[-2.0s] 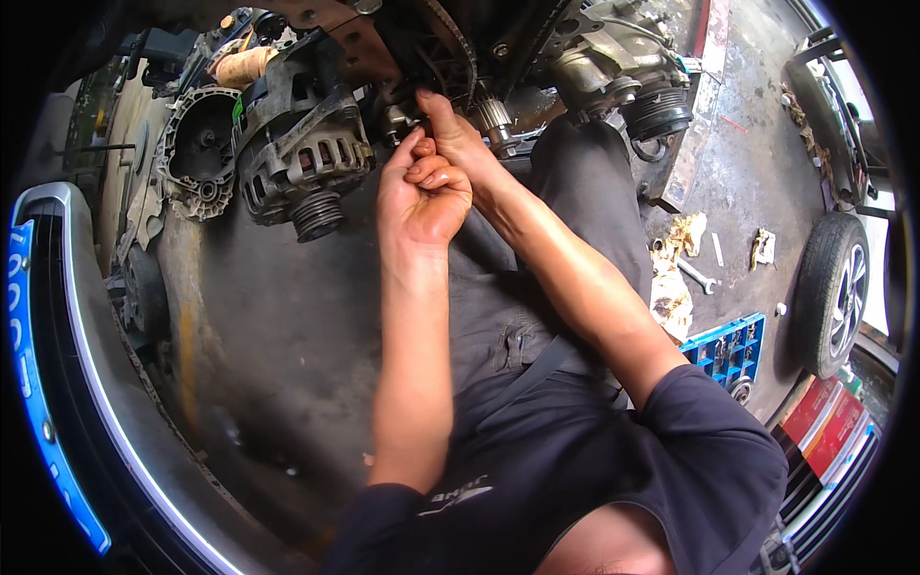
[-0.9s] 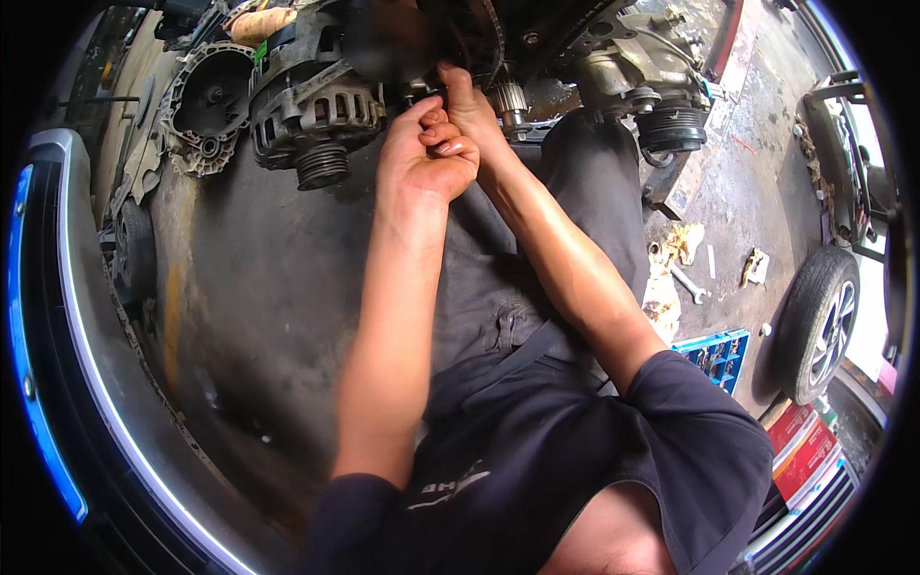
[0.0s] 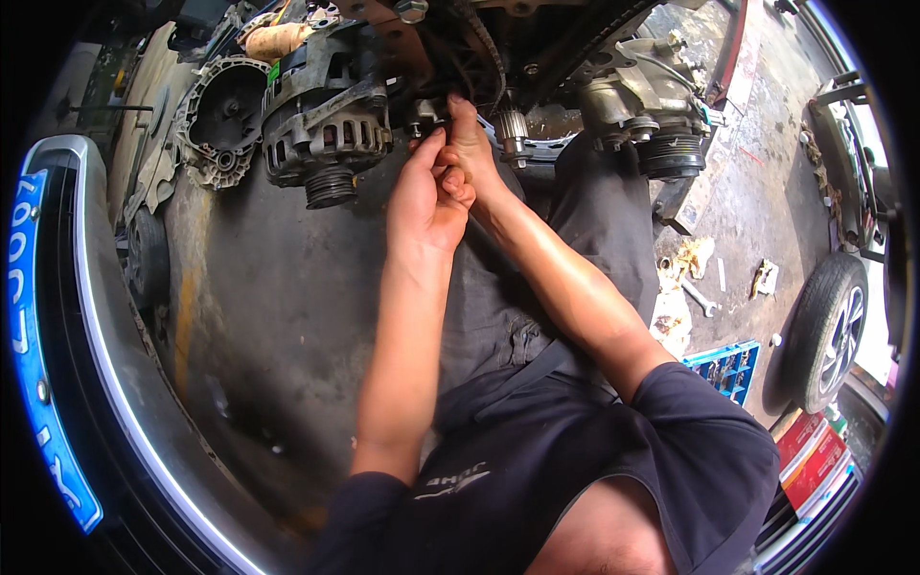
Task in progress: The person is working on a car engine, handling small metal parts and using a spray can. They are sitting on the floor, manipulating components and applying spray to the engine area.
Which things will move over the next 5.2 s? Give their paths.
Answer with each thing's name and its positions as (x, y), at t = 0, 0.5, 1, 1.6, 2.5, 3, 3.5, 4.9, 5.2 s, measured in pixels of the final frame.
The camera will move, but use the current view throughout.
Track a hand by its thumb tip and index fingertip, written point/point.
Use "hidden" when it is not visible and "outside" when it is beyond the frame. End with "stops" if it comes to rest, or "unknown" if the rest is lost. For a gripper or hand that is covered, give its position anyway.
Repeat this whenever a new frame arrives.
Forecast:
metal timing chain tensioner: (427, 112) (428, 109) (446, 107) (451, 109) (451, 121) (464, 106) (474, 100) (451, 95) (451, 97)
small steel bolt: (415, 131) (421, 127) hidden hidden hidden (475, 110) (485, 106) hidden hidden
left hand: (434, 131)/(434, 146) (409, 142)/(414, 141) (418, 106)/(449, 111) (430, 91)/(456, 95) (438, 90)/(454, 87) (444, 83)/(462, 91) (454, 83)/(468, 93) (436, 66)/(471, 86) (441, 68)/(476, 88)
right hand: (453, 92)/(420, 135) (470, 86)/(438, 129) (477, 89)/(442, 136) (470, 79)/(446, 133) (460, 92)/(458, 135) (512, 152)/(514, 127) (503, 127)/(496, 93) (473, 106)/(475, 106) (473, 105)/(474, 108)

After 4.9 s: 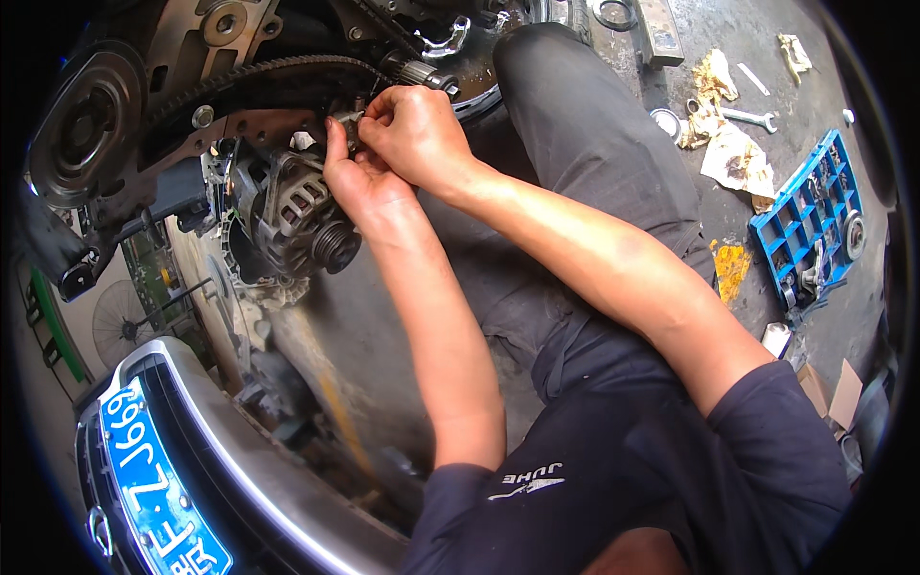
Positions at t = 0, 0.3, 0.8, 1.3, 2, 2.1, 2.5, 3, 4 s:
metal timing chain tensioner: (351, 126) (352, 128) (355, 117) (370, 109) hidden hidden hidden hidden hidden
left hand: (323, 118)/(365, 104) (327, 116)/(370, 101) (331, 108)/(366, 93) (343, 100)/(377, 89) (359, 83)/(381, 80) (360, 82)/(380, 75) (360, 86)/(381, 75) (367, 86)/(383, 86) (380, 94)/(394, 92)
right hand: (366, 121)/(375, 117) (364, 121)/(374, 120) (371, 114)/(377, 117) (379, 110)/(385, 113) (389, 122)/(394, 111) (387, 120)/(392, 107) (389, 122)/(387, 111) (388, 122)/(389, 110) (399, 125)/(398, 117)

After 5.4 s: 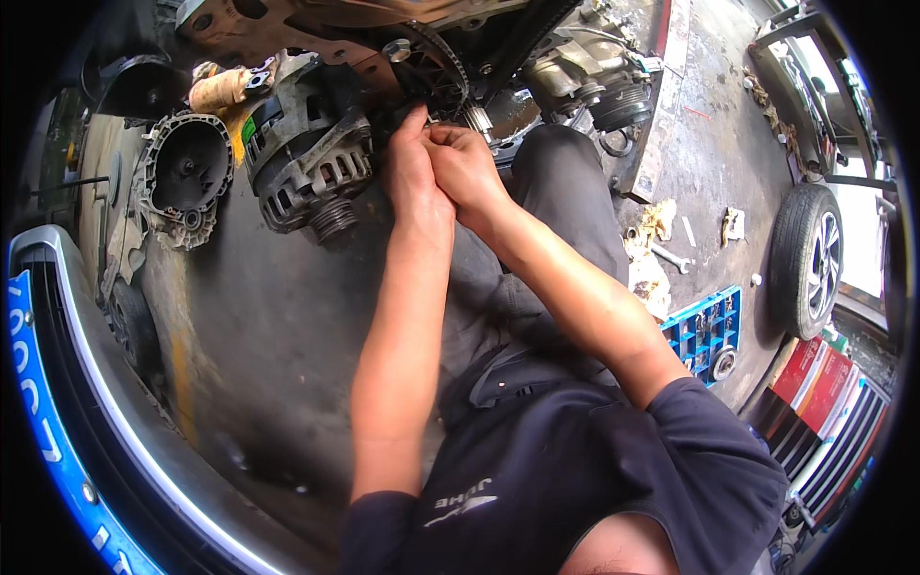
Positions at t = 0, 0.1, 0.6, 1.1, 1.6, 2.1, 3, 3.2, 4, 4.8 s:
left hand: (412, 106)/(434, 120) (409, 104)/(430, 116) (421, 109)/(435, 127) (414, 105)/(428, 124) (414, 100)/(427, 117) (423, 98)/(437, 112) (421, 86)/(443, 95) (414, 86)/(442, 91) (414, 81)/(444, 83) (423, 74)/(440, 81)
right hand: (412, 140)/(406, 152) (412, 139)/(407, 148) (414, 141)/(412, 148) (406, 137)/(399, 141) (415, 139)/(405, 139) (421, 137)/(414, 134) (424, 114)/(410, 127) (424, 123)/(415, 129) (423, 113)/(421, 120) (436, 124)/(438, 117)

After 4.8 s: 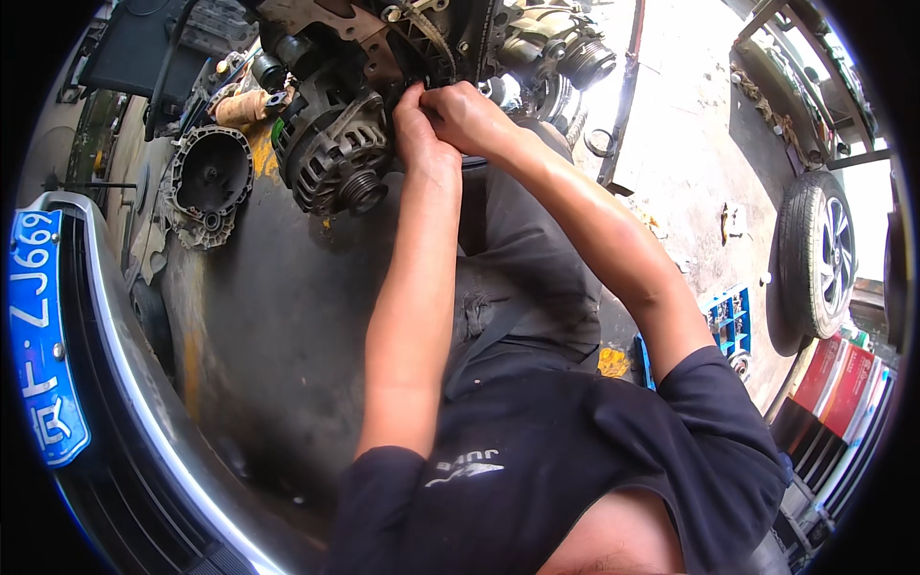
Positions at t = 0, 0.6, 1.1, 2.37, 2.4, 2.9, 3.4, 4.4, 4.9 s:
metal timing chain tensioner: hidden (433, 105) (413, 94) (435, 89) (434, 88) (434, 86) (436, 89) (444, 104) (444, 104)
left hand: (412, 79)/(425, 84) (413, 82)/(433, 81) (395, 124)/(420, 100) unknown
right hand: (422, 118)/(425, 114) (424, 103)/(433, 86) (406, 112)/(433, 84) (425, 102)/(433, 125) (424, 97)/(425, 129) (429, 92)/(427, 123) (424, 97)/(430, 117) (438, 118)/(449, 121) (433, 112)/(436, 127)

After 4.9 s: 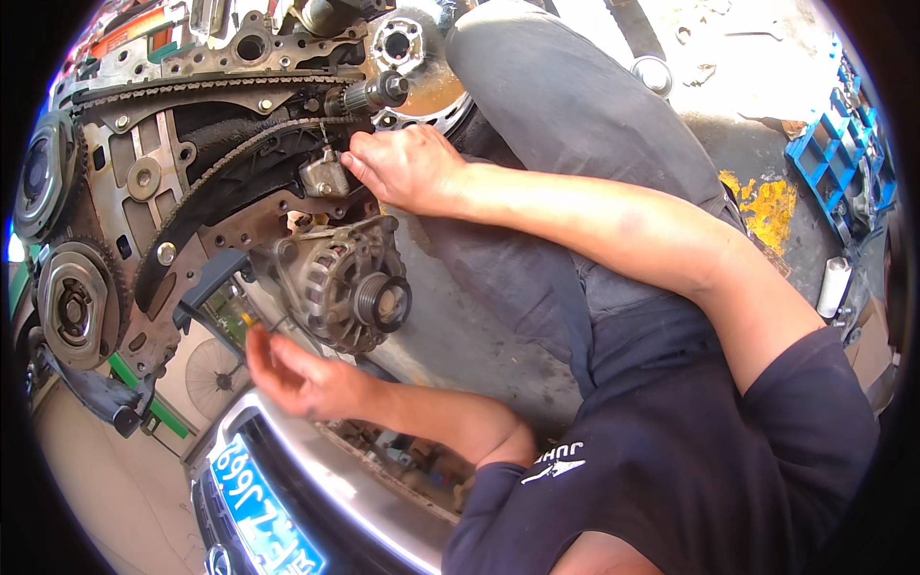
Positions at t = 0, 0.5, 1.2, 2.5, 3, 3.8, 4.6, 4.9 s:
small steel bolt: (346, 157) (342, 157) (336, 154) hidden hidden (348, 187) stops
left hand: (272, 343)/(252, 334) (277, 310)/(270, 289) (283, 313)/(274, 295) (276, 321)/(267, 300) (278, 337)/(267, 312) (303, 316)/(274, 305) (322, 295)/(278, 299) (328, 294)/(278, 299)
right hand: (348, 164)/(373, 160) (352, 154)/(353, 151) (342, 159)/(353, 161) (349, 174)/(352, 171) (349, 192)/(352, 189) (366, 148)/(344, 129) (399, 145)/(379, 135) (386, 180)/(367, 154)

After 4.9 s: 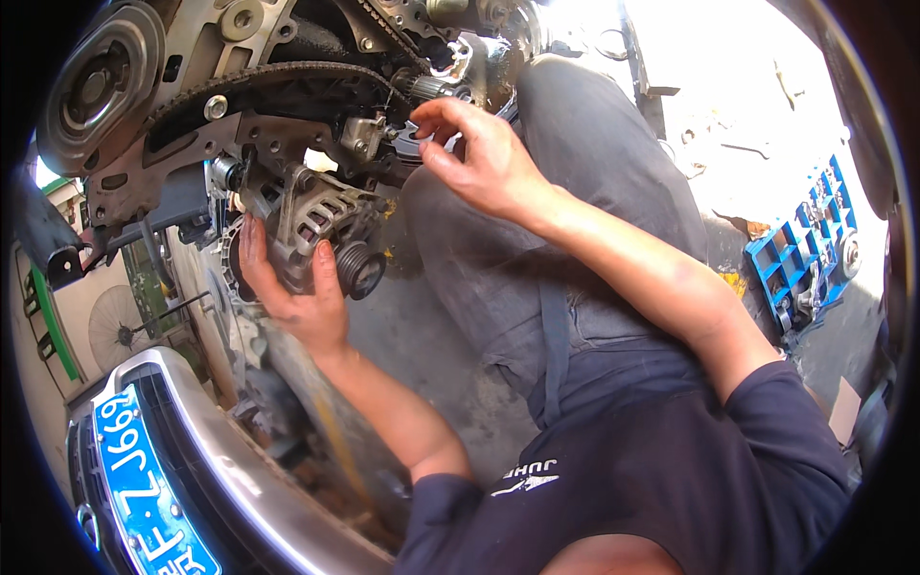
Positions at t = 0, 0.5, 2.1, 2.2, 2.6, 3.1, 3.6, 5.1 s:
blue aerosol spray can: (659, 158) (659, 158) (659, 158) (659, 158) (659, 158) (659, 158) (659, 158) (710, 118)
left hand: (316, 239)/(260, 220) (322, 240)/(260, 225) (313, 216)/(266, 208) (318, 207)/(270, 197) (407, 240)/(339, 213) (535, 149)/(587, 112) (528, 102)/(591, 81) outside
right hand: (427, 147)/(419, 118) (406, 145)/(415, 130) (394, 108)/(399, 133) (404, 93)/(395, 127) (747, 191)/(725, 179) (739, 203)/(753, 207) (694, 196)/(714, 173) (675, 100)/(688, 50)

